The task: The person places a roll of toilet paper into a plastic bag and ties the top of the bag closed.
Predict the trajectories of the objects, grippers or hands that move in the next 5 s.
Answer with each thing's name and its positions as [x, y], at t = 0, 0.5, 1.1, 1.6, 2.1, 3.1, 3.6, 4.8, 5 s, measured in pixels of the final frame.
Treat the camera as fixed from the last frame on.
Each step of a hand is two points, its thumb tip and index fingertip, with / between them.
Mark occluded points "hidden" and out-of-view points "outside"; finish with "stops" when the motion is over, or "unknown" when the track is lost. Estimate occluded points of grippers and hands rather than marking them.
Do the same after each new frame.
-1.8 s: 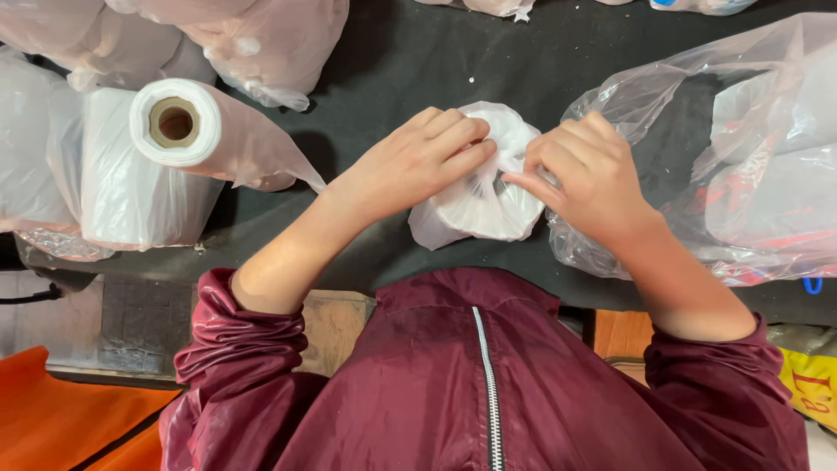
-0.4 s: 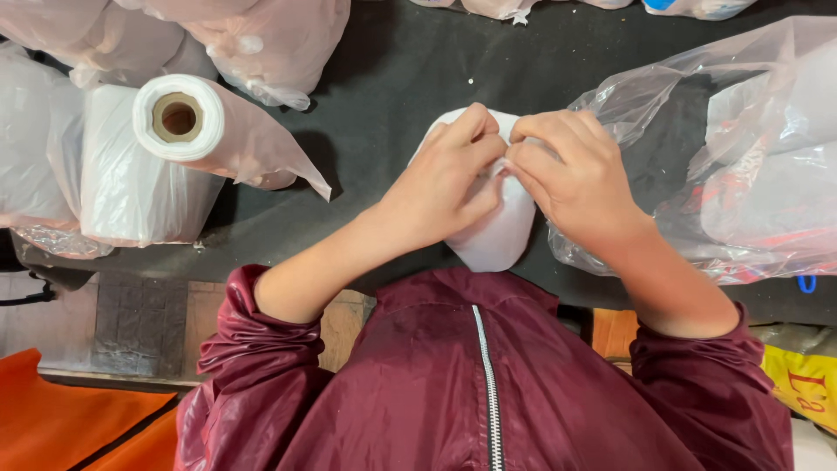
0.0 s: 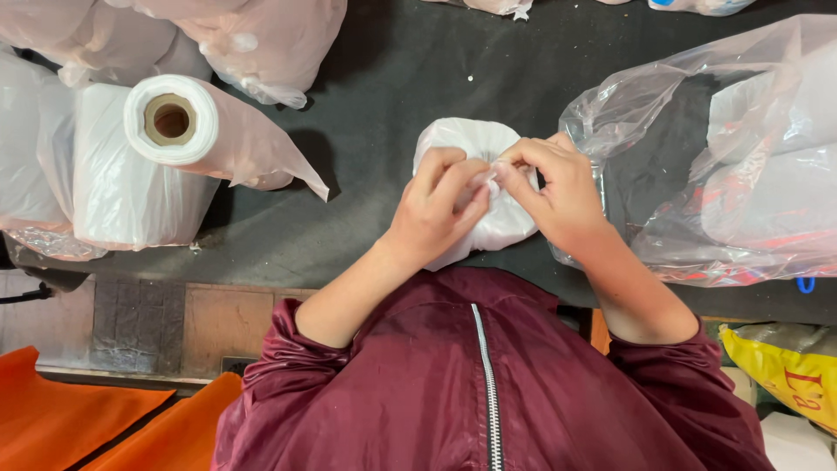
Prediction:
toilet paper roll wrapped in a white bag: [473, 186] [462, 195] [471, 190] [477, 196] [449, 206] [487, 148] [507, 172] [551, 172] [543, 185]
left hand: [479, 185]/[488, 168] [470, 198]/[468, 194] [486, 201]/[490, 198] [476, 215]/[486, 192] [434, 256]/[452, 152] [469, 225]/[357, 155] [468, 257]/[359, 160] [529, 308]/[462, 238] [517, 206]/[476, 155]
right hand: [497, 163]/[501, 178] [495, 181]/[510, 166] [481, 201]/[504, 205] [507, 217]/[527, 226] [547, 211]/[536, 188] [544, 211]/[504, 181] [576, 213]/[606, 169] [589, 198]/[572, 170] [581, 193]/[593, 187]

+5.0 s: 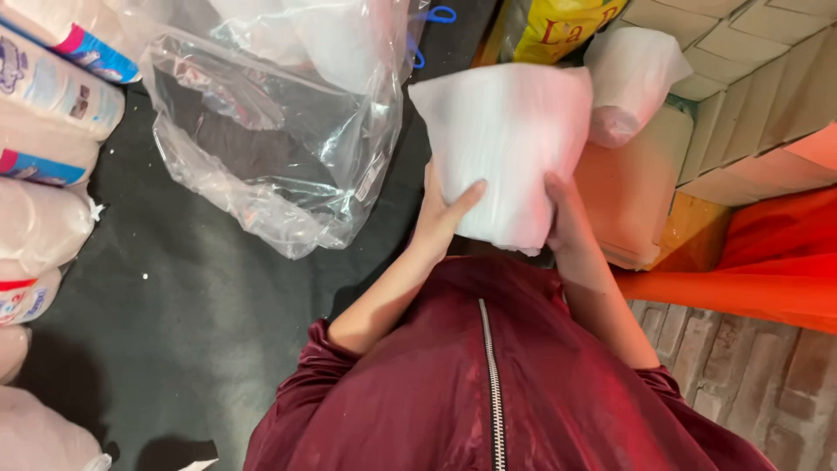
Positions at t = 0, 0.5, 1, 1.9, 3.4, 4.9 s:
toilet paper roll wrapped in a white bag: [507, 154] [663, 147] [673, 133] [784, 329] stops
bare white toilet paper roll: [356, 39] [356, 39] [356, 39] [356, 39] [746, 116] [575, 116]
large clear plastic toilet paper pack: [281, 111] [281, 111] [281, 111] [281, 111] [669, 126] [538, 99]
left hand: [485, 180]/[437, 140] [513, 243]/[532, 209] [501, 231]/[524, 211] [468, 196]/[484, 173] [305, 178]/[227, 183] [531, 171]/[565, 120]
right hand: [548, 153]/[560, 146] [664, 181]/[655, 165] [638, 170]/[666, 153] [583, 170]/[583, 153] [761, 111]/[760, 127] [629, 94]/[636, 102]

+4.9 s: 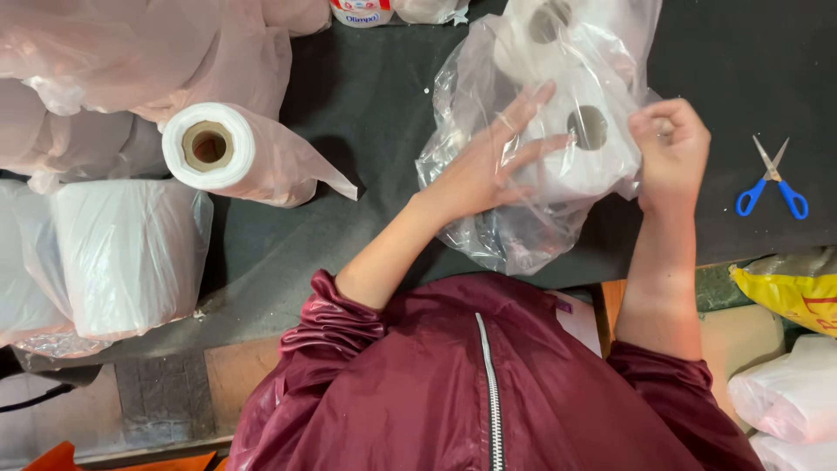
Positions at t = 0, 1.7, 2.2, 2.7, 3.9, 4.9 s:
bare white toilet paper roll: [579, 141] [390, 121] [407, 103] stops
large clear plastic toilet paper pack: [543, 131] [691, 100] [671, 102] [655, 120] stops
roll of thin plastic bags: [238, 154] [238, 154] [238, 154] [238, 154] [242, 187] [194, 213]
single thin translucent plastic bag: hidden hidden hidden hidden [366, 188] [534, 141]
left hand: [534, 190]/[569, 143] [421, 180]/[379, 157] [451, 143]/[405, 115] [396, 178]/[326, 159] [225, 204]/[232, 189] [328, 187]/[290, 155]
right hand: [633, 113]/[640, 121] [793, 81]/[789, 92] [532, 160]/[528, 141] [583, 165]/[581, 146] [416, 189]/[416, 195] [622, 165]/[633, 111]

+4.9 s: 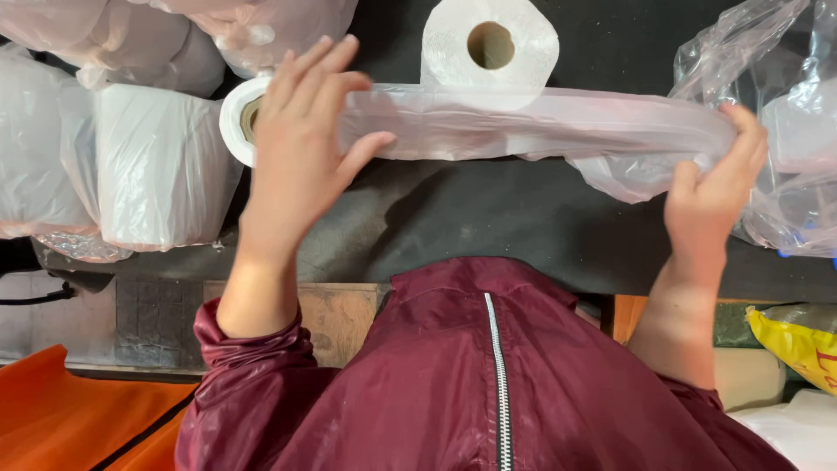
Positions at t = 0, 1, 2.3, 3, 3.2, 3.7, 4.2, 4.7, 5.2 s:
roll of thin plastic bags: [259, 124] [287, 127] [285, 123] [292, 125] [290, 120] [292, 123] [294, 125] [299, 126] [282, 127]
single thin translucent plastic bag: [602, 131] [591, 59] [537, 86] [541, 127] [555, 106] [514, 131] [537, 120] [553, 143] [591, 138]
left hand: [391, 131]/[361, 88] [412, 113]/[411, 128] [408, 88]/[399, 110] [455, 183]/[461, 170] [418, 178]/[423, 167] [419, 173]/[414, 177] [418, 164]/[414, 174] [413, 163]/[405, 166] [323, 131]/[202, 135]
right hand: [690, 172]/[719, 117] [427, 128]/[448, 152] [413, 219]/[431, 223] [473, 200]/[477, 200] [455, 192]/[462, 181] [441, 202]/[451, 213] [448, 178]/[459, 183] [492, 197]/[498, 201] [510, 199]/[515, 196]

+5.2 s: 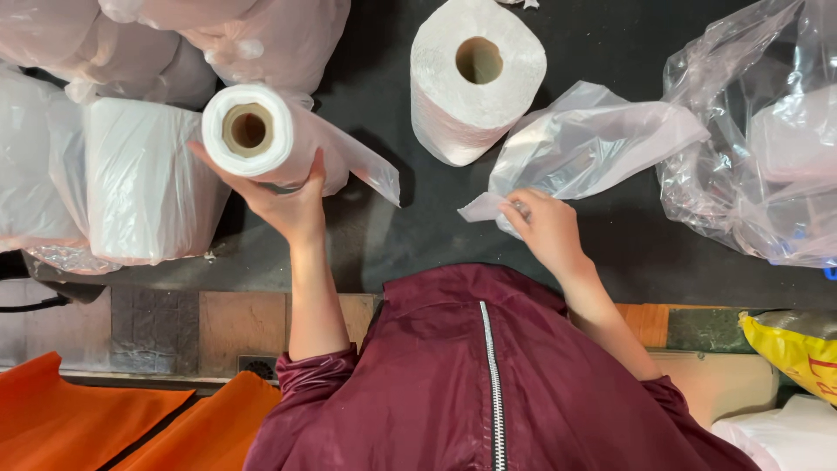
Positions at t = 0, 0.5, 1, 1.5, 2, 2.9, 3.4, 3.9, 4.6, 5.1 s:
roll of thin plastic bags: [271, 139] [226, 141] stops
single thin translucent plastic bag: [582, 147] [625, 213] [529, 191] [489, 189] [502, 186] [505, 213] [502, 220] [496, 205] [478, 212] [517, 208]
left hand: [313, 141]/[188, 148] [391, 206]/[293, 185] [416, 181]/[414, 176] [449, 201]/[447, 210] [448, 208]/[458, 197] [453, 192]/[459, 199] [456, 197]/[456, 204] [451, 198]/[451, 208] [426, 185]/[418, 189] [469, 204]/[460, 177]
right hand: [502, 207]/[507, 204] [638, 217]/[610, 184] [630, 168]/[628, 159] [484, 215]/[467, 218] [486, 205]/[481, 201] [471, 206]/[473, 196] [459, 202]/[463, 196] [461, 207]/[469, 210] [481, 215]/[491, 216] [471, 213]/[487, 199]

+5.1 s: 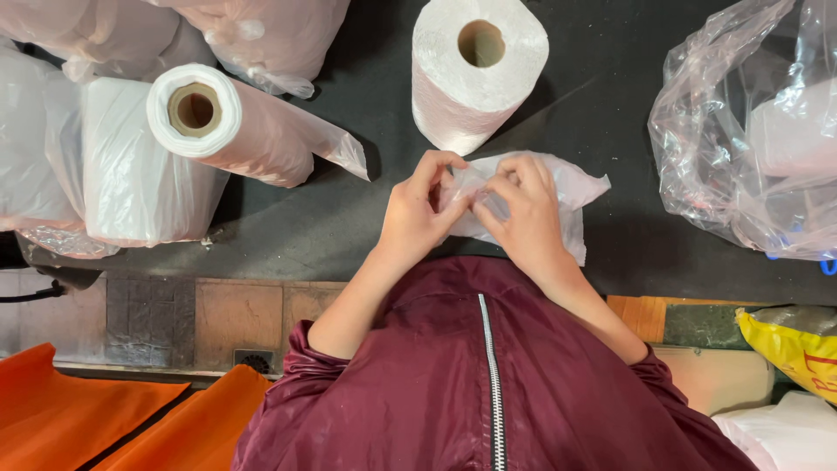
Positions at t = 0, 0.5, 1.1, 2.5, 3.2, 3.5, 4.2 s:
single thin translucent plastic bag: [517, 199] [532, 217] [471, 199] [484, 199] [471, 207] [465, 189] [469, 196]
left hand: [469, 193]/[460, 167] [433, 200]/[459, 173] [380, 171]/[394, 156] [395, 152]/[418, 160] [381, 179]/[394, 179] [390, 202]/[382, 178] [390, 192]/[388, 160]
right hand: [470, 203]/[486, 190] [479, 238]/[498, 239] [521, 243]/[535, 246] [555, 195]/[582, 234] [540, 172]/[561, 180] [553, 181]/[568, 160] [536, 172]/[557, 183]

